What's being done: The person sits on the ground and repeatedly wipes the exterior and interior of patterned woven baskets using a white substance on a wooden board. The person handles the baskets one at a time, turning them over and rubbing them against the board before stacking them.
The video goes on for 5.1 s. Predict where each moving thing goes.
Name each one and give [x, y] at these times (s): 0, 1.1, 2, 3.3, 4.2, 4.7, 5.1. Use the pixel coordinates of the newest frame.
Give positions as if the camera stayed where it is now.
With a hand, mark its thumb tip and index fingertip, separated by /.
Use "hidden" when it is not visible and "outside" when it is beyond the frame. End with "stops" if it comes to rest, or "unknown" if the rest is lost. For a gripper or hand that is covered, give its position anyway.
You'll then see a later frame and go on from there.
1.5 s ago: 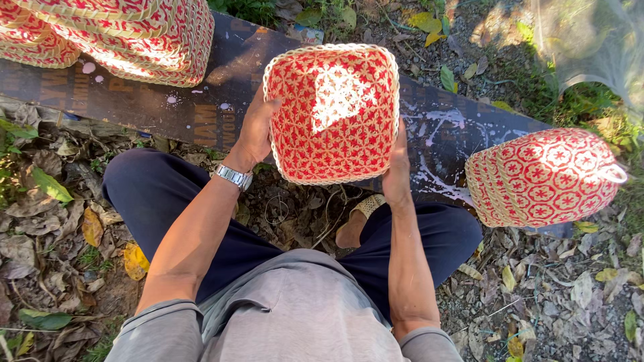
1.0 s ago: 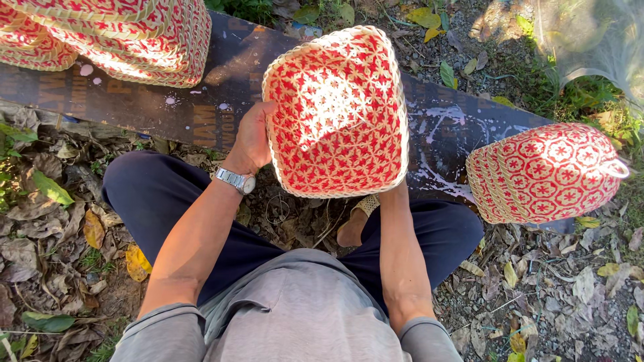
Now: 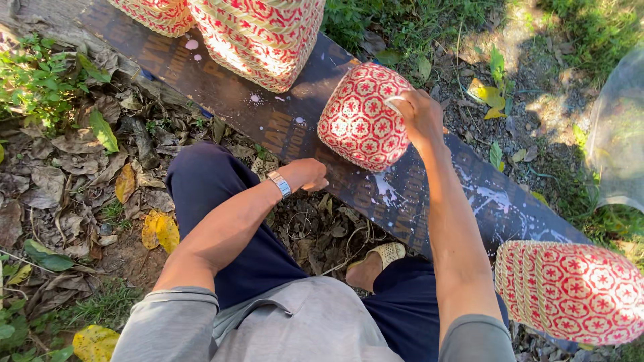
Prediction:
red and cream woven basket: [366, 116] [348, 89] stops
red and cream woven basket: [584, 293] [584, 293] [578, 286] [559, 229] [543, 223] [554, 246] [641, 302]
red and cream woven basket: hidden hidden hidden hidden [547, 219] [589, 241] [590, 238]
left hand: [321, 184]/[308, 183] [337, 182]/[334, 172] [338, 198]/[346, 178] [502, 194]/[509, 188] [486, 179]/[484, 178] [495, 184]/[496, 176] [498, 191]/[497, 180]
right hand: [396, 100]/[396, 98] [386, 110]/[399, 92] outside [623, 256]/[623, 256] [581, 244]/[584, 233] [588, 282]/[586, 281] [607, 295]/[627, 287]

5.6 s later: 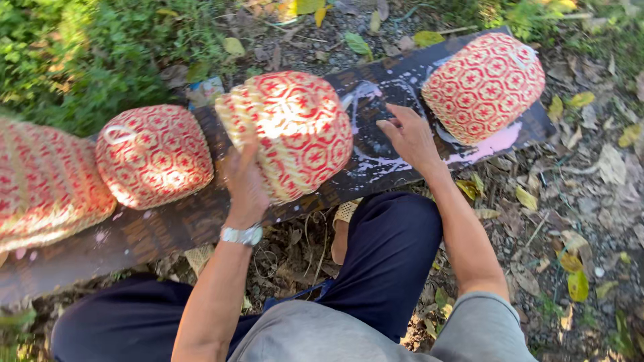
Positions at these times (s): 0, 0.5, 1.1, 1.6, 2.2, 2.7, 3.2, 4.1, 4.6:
red and cream woven basket: hidden hidden [227, 170] [232, 173] [230, 167] [247, 168] [264, 153] [269, 158] [232, 142]
red and cream woven basket: [299, 129] [289, 151] [355, 117] [365, 108] [389, 99] [411, 153] stops
red and cream woven basket: hidden hidden [348, 115] [360, 109] [382, 102] [399, 181] stops
left hand: [253, 142]/[257, 133] [280, 139]/[290, 146] [200, 172]/[208, 171] [195, 176]/[214, 171] [165, 181]/[187, 157] [172, 193]/[193, 170] [212, 191]/[200, 164] [241, 191]/[229, 176] [215, 207]/[198, 178]
right hand: [383, 127]/[391, 110] [298, 137]/[302, 109] [413, 89]/[398, 96] [416, 90]/[419, 74] [405, 93]/[436, 55] [327, 127]/[291, 135] [326, 131]/[320, 130] [272, 200]/[278, 180] [455, 151]/[484, 145]

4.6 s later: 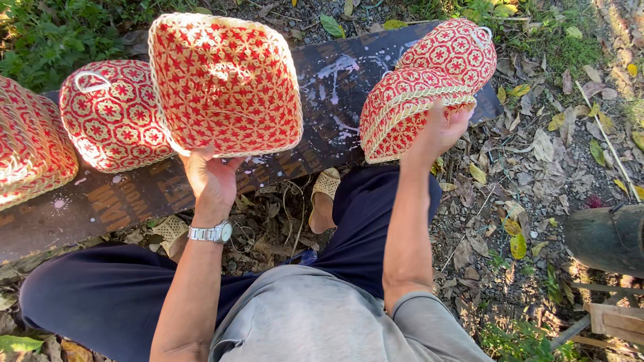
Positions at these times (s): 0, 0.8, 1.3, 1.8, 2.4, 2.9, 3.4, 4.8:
red and cream woven basket: [226, 85] [235, 89] [258, 86] [257, 94] [244, 93] [236, 85] [228, 93] [172, 133]
red and cream woven basket: [408, 99] [381, 72] [386, 73] stops
red and cream woven basket: [418, 129] [403, 93] stops
left hand: [210, 150]/[190, 124] [197, 166]/[193, 137] [219, 168]/[208, 135] [220, 170]/[218, 154] [190, 176]/[206, 145] [187, 178]/[211, 145] [179, 187]/[205, 151] [153, 196]/[184, 169]
right hand: [433, 96]/[456, 93] [397, 65]/[400, 62] [272, 118]/[256, 101] [243, 130]/[224, 110] [297, 106]/[280, 96] [288, 93]/[270, 80] [260, 95]/[246, 83] [232, 133]/[230, 110]

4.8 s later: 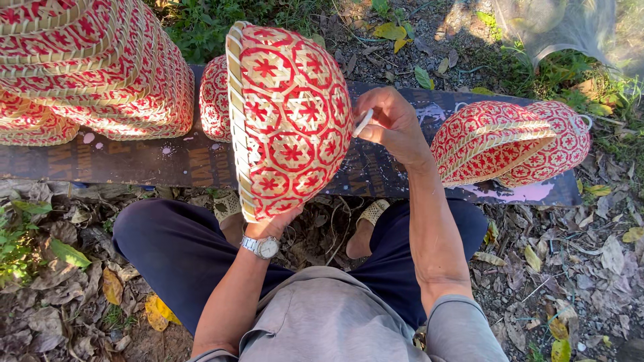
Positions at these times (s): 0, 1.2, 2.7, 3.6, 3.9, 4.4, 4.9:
red and cream woven basket: [290, 121] [336, 129] [240, 88] stops
red and cream woven basket: [495, 158] [495, 158] [495, 158] [495, 158] [504, 152] [501, 134] [497, 142]
left hand: [258, 165]/[288, 152] [282, 152]/[294, 143] [295, 189]/[289, 172] [301, 192]/[298, 172] [321, 199]/[319, 180] [470, 128]/[475, 100] [471, 120]/[479, 107]
right hand: [360, 132]/[367, 114] [349, 84]/[366, 82] [222, 41]/[233, 40] [428, 109]/[434, 106] [519, 130]/[509, 129] [485, 119]/[484, 107] [488, 129]/[481, 131]

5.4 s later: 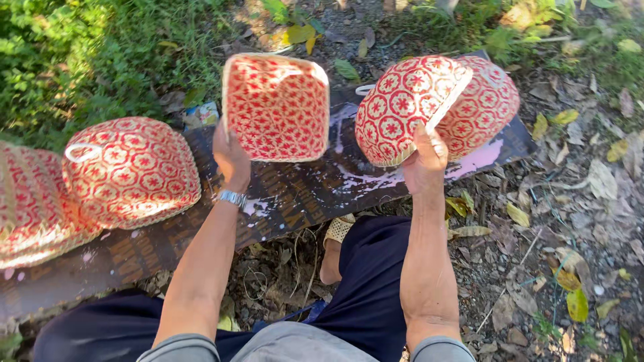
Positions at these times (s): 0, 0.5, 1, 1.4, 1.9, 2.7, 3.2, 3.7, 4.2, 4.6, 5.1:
red and cream woven basket: [276, 108] [226, 106] [232, 111] [252, 124] [258, 128] [274, 142] [270, 140] [280, 137] [261, 142] [273, 133] [267, 153]
red and cream woven basket: [411, 109] [388, 106] [364, 105] [372, 93] stops
left hand: [232, 128]/[231, 115] [172, 161]/[166, 144] [163, 177]/[155, 159] [183, 195]/[133, 178] [224, 206]/[215, 189] [232, 217]/[222, 195] [234, 216]/[225, 198] [239, 222]/[231, 200] [224, 216]/[194, 195] [210, 230]/[165, 201] [172, 206]/[193, 189]
right hand: [420, 130]/[411, 116] [354, 154]/[361, 150] [324, 154]/[337, 132] [287, 174]/[285, 154] [254, 191]/[244, 173] [252, 163]/[228, 143] [257, 168]/[235, 149] [248, 168]/[233, 153] [215, 183]/[205, 167] [288, 163]/[270, 139] [313, 165]/[298, 152]

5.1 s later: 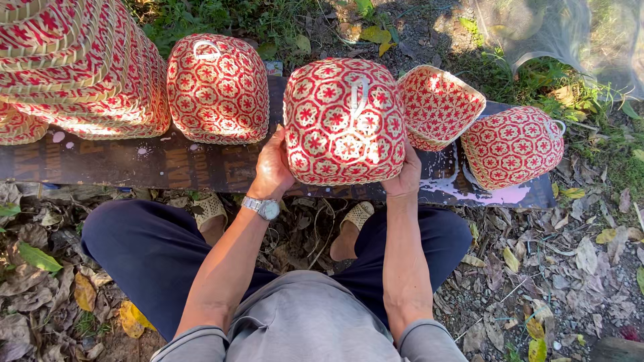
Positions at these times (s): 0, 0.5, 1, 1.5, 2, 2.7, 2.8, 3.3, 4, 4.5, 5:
red and cream woven basket: [344, 121] [339, 130] [335, 138] [332, 118] [326, 107] [216, 53] [214, 55] [216, 65] [209, 72] stops
red and cream woven basket: [440, 107] [440, 107] [440, 107] [440, 107] [440, 107] [440, 107] [440, 107] [440, 107] [440, 107] [433, 110] [370, 95]
left hand: [280, 126]/[299, 120] [271, 127]/[289, 121] [262, 130]/[284, 128] [269, 125]/[286, 118] [261, 111]/[269, 103] [153, 52]/[144, 47] [149, 54]/[139, 49] [172, 68]/[163, 59] [183, 82]/[147, 83] [224, 109]/[182, 79] [309, 124]/[292, 110]
right hand: [405, 139]/[396, 124] [398, 145]/[385, 129] [394, 149]/[378, 136] [390, 137]/[375, 131] [382, 130]/[370, 120] [272, 65]/[261, 66] [269, 66]/[258, 65] [271, 74]/[261, 76] [269, 86]/[279, 73] [400, 138]/[408, 118] [373, 145]/[371, 144]

